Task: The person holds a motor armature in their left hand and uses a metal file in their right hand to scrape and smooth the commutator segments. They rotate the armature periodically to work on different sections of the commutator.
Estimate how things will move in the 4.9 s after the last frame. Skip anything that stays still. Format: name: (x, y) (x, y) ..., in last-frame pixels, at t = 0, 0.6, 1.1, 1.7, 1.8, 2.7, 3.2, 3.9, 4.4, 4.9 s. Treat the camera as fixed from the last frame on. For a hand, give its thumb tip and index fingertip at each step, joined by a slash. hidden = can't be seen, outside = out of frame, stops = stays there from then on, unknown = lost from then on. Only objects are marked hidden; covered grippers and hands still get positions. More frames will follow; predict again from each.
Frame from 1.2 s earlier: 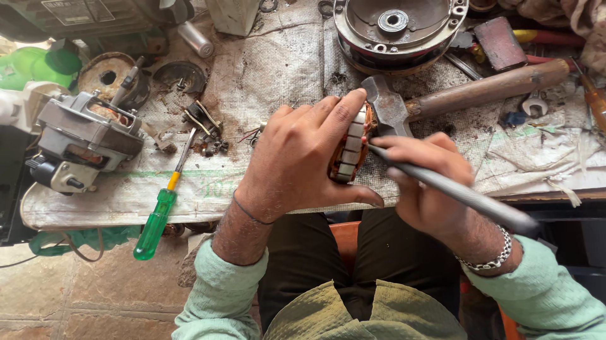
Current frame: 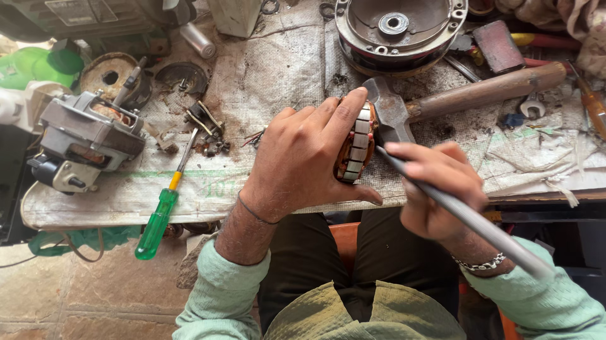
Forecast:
long grey metal file: (462, 210) (442, 186) (444, 182) (468, 194) (474, 197) (464, 190) (471, 190) (457, 186) (456, 185) (443, 174)
left hand: (382, 208)/(356, 84) (383, 206)/(357, 85) (382, 208)/(358, 87) (380, 205)/(357, 86) (380, 208)/(356, 85) (377, 209)/(357, 85) (382, 210)/(358, 86) (377, 208)/(357, 85) (362, 200)/(354, 75) (360, 192)/(352, 76)
right hand: (398, 174)/(406, 162) (385, 167)/(395, 154) (389, 163)/(395, 151) (402, 167)/(410, 153) (405, 168)/(412, 153) (397, 166)/(403, 153) (404, 168)/(412, 154) (396, 165)/(403, 149) (398, 164)/(405, 147) (389, 166)/(393, 150)

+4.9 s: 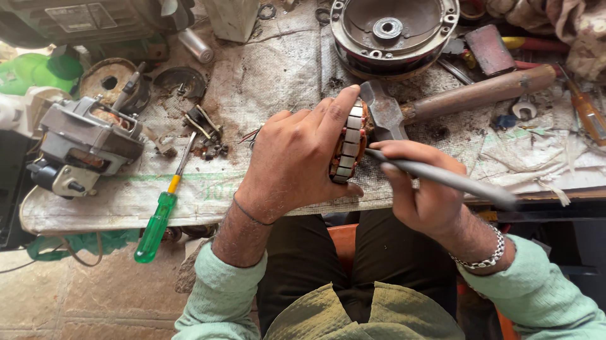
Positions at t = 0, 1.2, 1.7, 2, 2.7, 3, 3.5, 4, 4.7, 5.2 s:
long grey metal file: (439, 175) (437, 184) (435, 184) (443, 201) (426, 183) (450, 204) (454, 204) (462, 205) (486, 129) (433, 123)
left hand: (358, 194)/(348, 79) (366, 182)/(354, 91) (370, 197)/(357, 95) (373, 198)/(356, 91) (369, 198)/(353, 90) (373, 200)/(354, 90) (369, 202)/(354, 90) (367, 203)/(353, 90) (358, 195)/(349, 88) (367, 187)/(339, 93)
right hand: (386, 167)/(390, 152) (383, 170)/(390, 157) (380, 169)/(390, 159) (386, 173)/(396, 160) (379, 171)/(385, 158) (392, 171)/(400, 156) (396, 178)/(404, 160) (396, 172)/(401, 157) (432, 129)/(442, 125) (426, 137)/(439, 130)

